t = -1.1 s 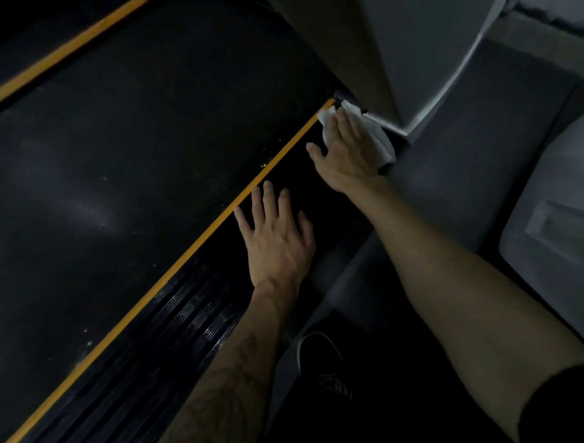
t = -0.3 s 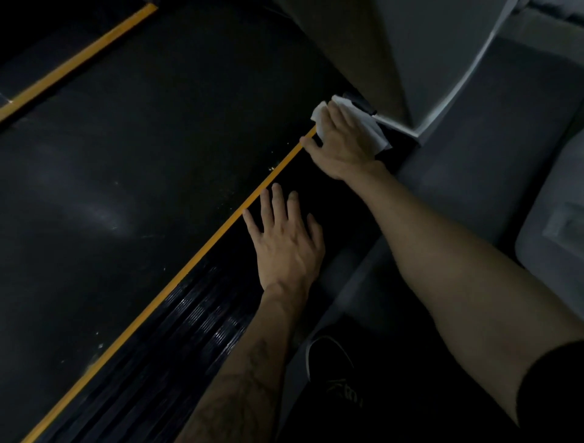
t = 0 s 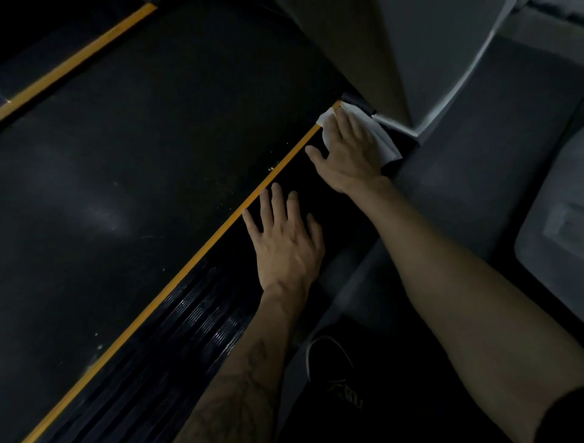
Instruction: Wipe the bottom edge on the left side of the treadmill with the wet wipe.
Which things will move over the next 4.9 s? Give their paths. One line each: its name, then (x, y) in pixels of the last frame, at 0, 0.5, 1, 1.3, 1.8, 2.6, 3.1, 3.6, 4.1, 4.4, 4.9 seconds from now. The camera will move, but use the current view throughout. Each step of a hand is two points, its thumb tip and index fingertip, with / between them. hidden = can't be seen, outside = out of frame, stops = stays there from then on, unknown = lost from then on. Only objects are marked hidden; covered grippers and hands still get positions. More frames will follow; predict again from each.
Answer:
white wet wipe: (360, 132) (364, 132) (356, 125) (378, 139) (378, 137) (361, 125) (381, 145) (367, 168) (261, 215) (52, 299) outside
left hand: (309, 215)/(290, 194) (309, 214)/(290, 194) (310, 213)/(291, 193) (309, 213)/(291, 193) (310, 212)/(291, 192) (310, 212)/(291, 192) (312, 212)/(292, 192) (309, 220)/(294, 195) (202, 308)/(194, 277) outside/(32, 410) outside
right hand: (310, 147)/(336, 113) (322, 142)/(345, 112) (312, 141)/(334, 105) (341, 160)/(362, 125) (332, 154)/(352, 117) (323, 145)/(335, 110) (360, 161)/(375, 135) (349, 186)/(362, 164) (259, 257)/(250, 215) (83, 351)/(47, 301) outside

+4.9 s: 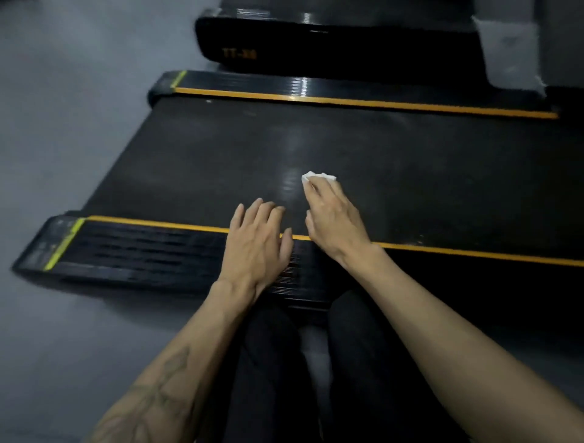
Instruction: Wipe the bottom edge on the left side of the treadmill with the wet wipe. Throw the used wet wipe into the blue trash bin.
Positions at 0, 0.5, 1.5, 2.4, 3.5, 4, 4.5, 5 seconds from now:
white wet wipe: (318, 178) (137, 207) outside hidden hidden hidden outside outside
left hand: (288, 230)/(279, 210) (132, 257)/(112, 237) outside unknown
right hand: (319, 212)/(309, 178) (155, 236)/(127, 208) outside unknown

